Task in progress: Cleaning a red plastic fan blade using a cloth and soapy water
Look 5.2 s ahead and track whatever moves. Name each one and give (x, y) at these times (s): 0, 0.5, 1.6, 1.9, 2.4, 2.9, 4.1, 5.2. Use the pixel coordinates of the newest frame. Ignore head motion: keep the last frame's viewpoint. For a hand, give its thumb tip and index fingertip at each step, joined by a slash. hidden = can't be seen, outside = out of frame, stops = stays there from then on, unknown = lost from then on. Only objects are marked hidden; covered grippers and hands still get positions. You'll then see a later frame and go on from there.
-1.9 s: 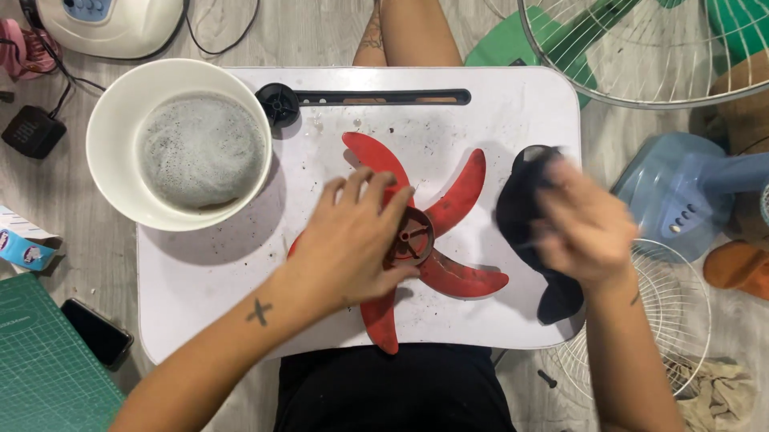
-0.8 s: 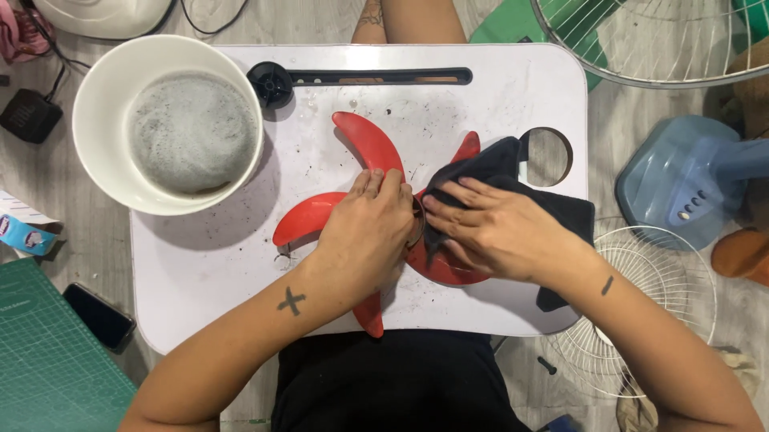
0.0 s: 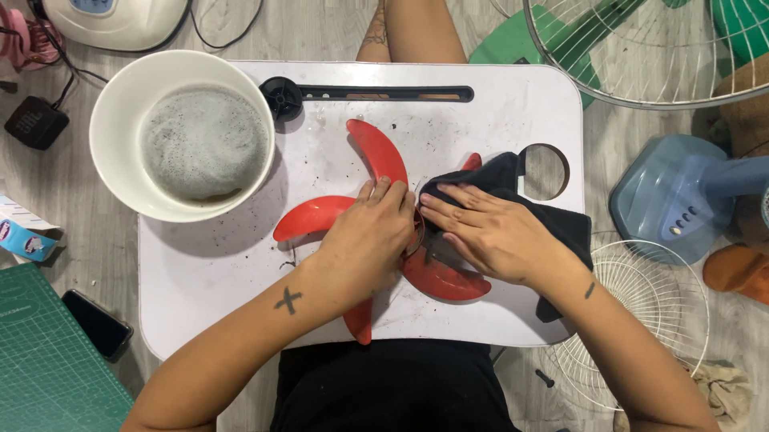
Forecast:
red plastic fan blade: (406, 232) (399, 226) (391, 227) (391, 228) (389, 231) (394, 228) (397, 230) (399, 234)
black cloth: (514, 206) (512, 205) (526, 224) (521, 223) (519, 221) (499, 217) (524, 217) (518, 226)
left hand: (385, 259)/(407, 192) (375, 256)/(404, 177) (374, 251)/(420, 178) (361, 259)/(422, 180) (359, 258)/(421, 182) (368, 259)/(413, 192) (373, 258)/(404, 206) (366, 263)/(415, 204)
right hand: (447, 230)/(424, 207) (442, 243)/(419, 223) (443, 248)/(432, 220) (432, 243)/(418, 227) (432, 249)/(414, 239) (472, 207)/(470, 186) (467, 253)/(445, 231) (453, 246)/(426, 220)

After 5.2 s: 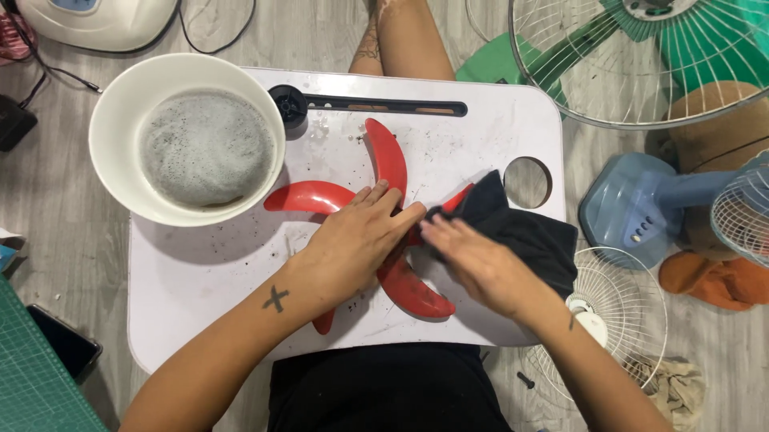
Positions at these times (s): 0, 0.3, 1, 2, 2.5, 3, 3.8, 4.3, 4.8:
red plastic fan blade: (396, 238) (398, 237) (395, 237) (435, 198) (398, 214) (384, 223) (559, 56) (485, 78) (409, 114)
black cloth: (511, 230) (503, 215) (497, 211) (544, 222) (533, 213) (478, 203) (471, 200) (417, 210) (420, 227)
left hand: (363, 267)/(412, 209) (359, 264)/(411, 213) (365, 266)/(407, 217) (407, 235)/(437, 167) (370, 182)/(404, 177) (371, 185)/(391, 186) (379, 218)/(431, 192) (379, 243)/(404, 183) (404, 213)/(329, 112)
right hand: (449, 249)/(425, 225) (504, 219)/(487, 182) (519, 198)/(498, 193) (598, 186)/(591, 183) (577, 206)/(582, 206) (448, 231)/(443, 204) (500, 156)/(499, 151) (489, 154)/(482, 152) (432, 174)/(422, 162)

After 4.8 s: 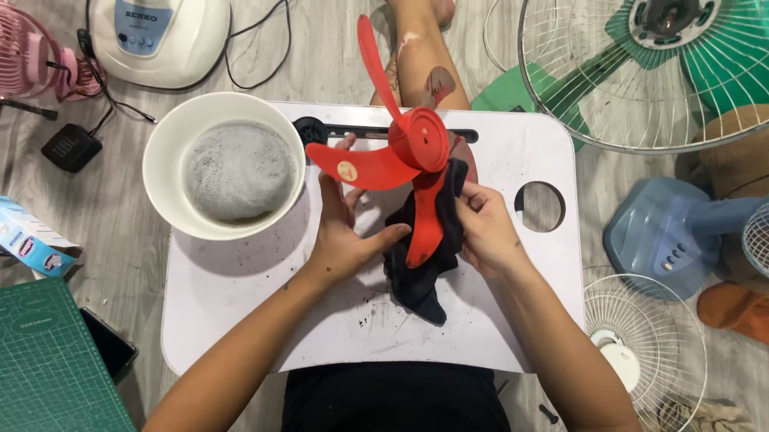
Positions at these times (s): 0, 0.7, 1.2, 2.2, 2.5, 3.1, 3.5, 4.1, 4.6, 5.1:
red plastic fan blade: (419, 142) (397, 151) (378, 149) (377, 135) (385, 173) (410, 202) (403, 204) (398, 204) (402, 203) (394, 199)
black cloth: (433, 246) (429, 249) (433, 241) (486, 245) (581, 227) (460, 248) (440, 253) (431, 255) (443, 257) (509, 251)
left hand: (413, 231)/(346, 142) (404, 207)/(364, 182) (397, 184)/(346, 168) (383, 188)/(334, 157) (383, 222)/(341, 194) (405, 249)/(366, 227) (407, 247)/(368, 230) (407, 249)/(365, 233) (409, 252)/(363, 234) (393, 242)/(344, 220)
right hand: (442, 196)/(434, 186) (442, 202)/(434, 199) (436, 233)/(427, 206) (502, 274)/(478, 243) (669, 223)/(600, 177) (459, 270)/(458, 276) (431, 265)/(456, 280) (434, 263)/(443, 287) (459, 270)/(446, 283) (561, 234)/(496, 234)

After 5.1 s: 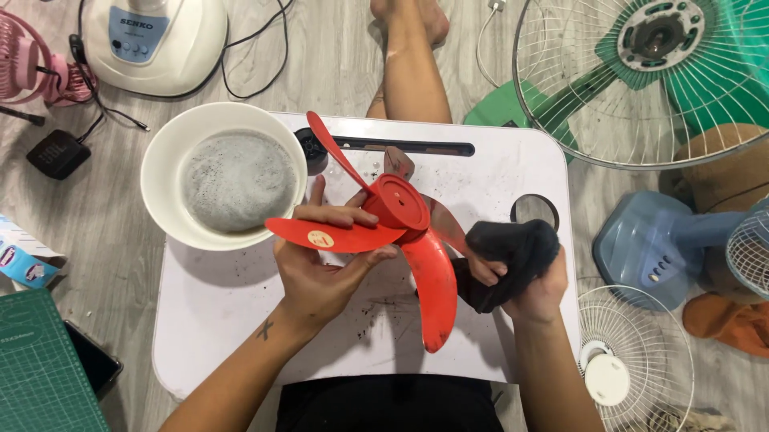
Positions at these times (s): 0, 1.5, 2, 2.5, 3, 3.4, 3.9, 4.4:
red plastic fan blade: (396, 206) (406, 199) (412, 186) (400, 182) (395, 192) (396, 199) (394, 197) (420, 216)
black cloth: (507, 258) (545, 274) (471, 278) (452, 280) (442, 280) (473, 278) (529, 282) (467, 275)
left hand: (396, 249)/(347, 227) (405, 249)/(371, 203) (446, 244)/(419, 201) (401, 267)/(352, 236) (396, 281)/(349, 257) (392, 276)/(345, 242) (387, 271)/(341, 236) (419, 297)/(374, 263)
right hand: (557, 241)/(494, 241) (552, 305)/(533, 247) (481, 299)/(449, 276) (494, 368)/(434, 274) (426, 336)/(438, 287) (510, 274)/(524, 272) (583, 290)/(576, 272) (453, 305)/(475, 279)

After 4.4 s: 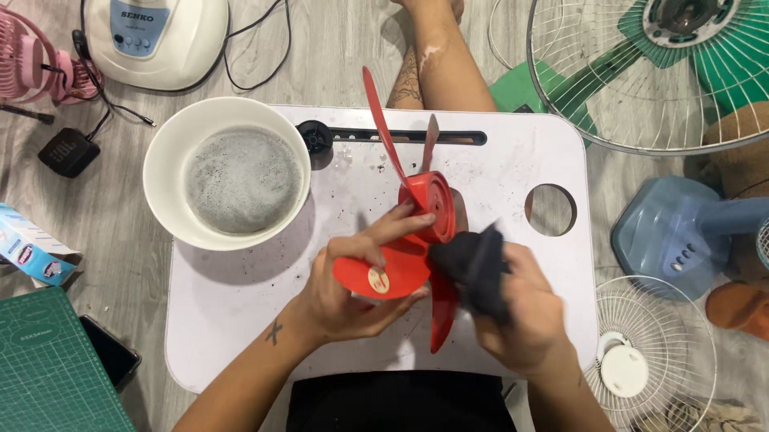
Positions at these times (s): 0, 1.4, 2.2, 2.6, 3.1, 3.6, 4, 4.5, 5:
red plastic fan blade: (427, 210) (436, 186) (396, 212) stops
black cloth: (476, 269) (552, 287) (612, 331) (573, 201) (172, 191) (225, 183) (249, 183) (250, 189) (235, 169)
left hand: (427, 294)/(380, 260) (413, 262)/(382, 229) (359, 326)/(358, 292) (422, 372)/(372, 231) (173, 214)/(154, 136) (142, 209)/(124, 175) (147, 243)/(144, 239) (191, 266)/(192, 265) (193, 267)/(197, 268)
right hand: (462, 300)/(485, 273) (636, 276)/(612, 272) outside (591, 154)/(572, 130) (147, 151)/(112, 135) (258, 228)/(192, 175) (279, 203)/(251, 179) (270, 199)/(242, 172) (245, 183)/(241, 164)

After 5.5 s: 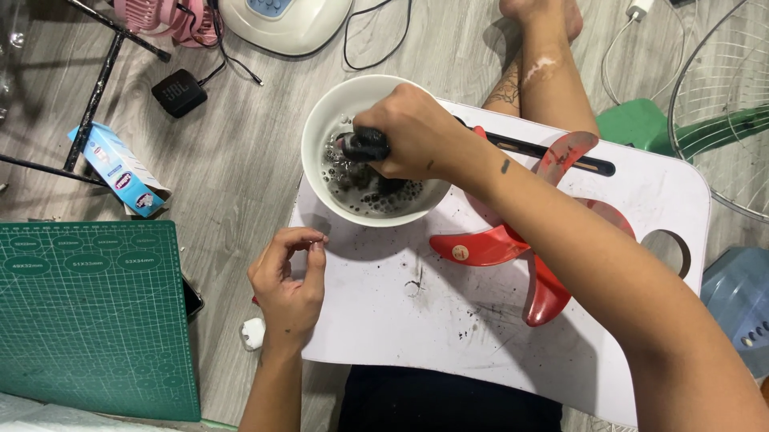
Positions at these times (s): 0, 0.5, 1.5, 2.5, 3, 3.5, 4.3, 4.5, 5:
black cloth: (367, 148) (379, 123) (386, 124) (375, 135) (385, 114) (397, 144) (388, 100) (387, 123) (404, 111)
left hand: (319, 238)/(324, 239) (380, 187)/(355, 176) (355, 164)/(354, 154) (400, 114)/(371, 99) (440, 141)/(451, 100) (425, 40)/(440, 12) (436, 112)/(436, 36) (419, 98)/(422, 73) (442, 40)/(425, 55)
right hand: (373, 159)/(373, 142) (351, 125)/(367, 99) (374, 156)/(369, 137) (389, 176)/(357, 98) (380, 180)/(374, 162) (359, 155)/(363, 100) (386, 169)/(360, 111) (415, 145)/(403, 115) (408, 101)/(364, 124)

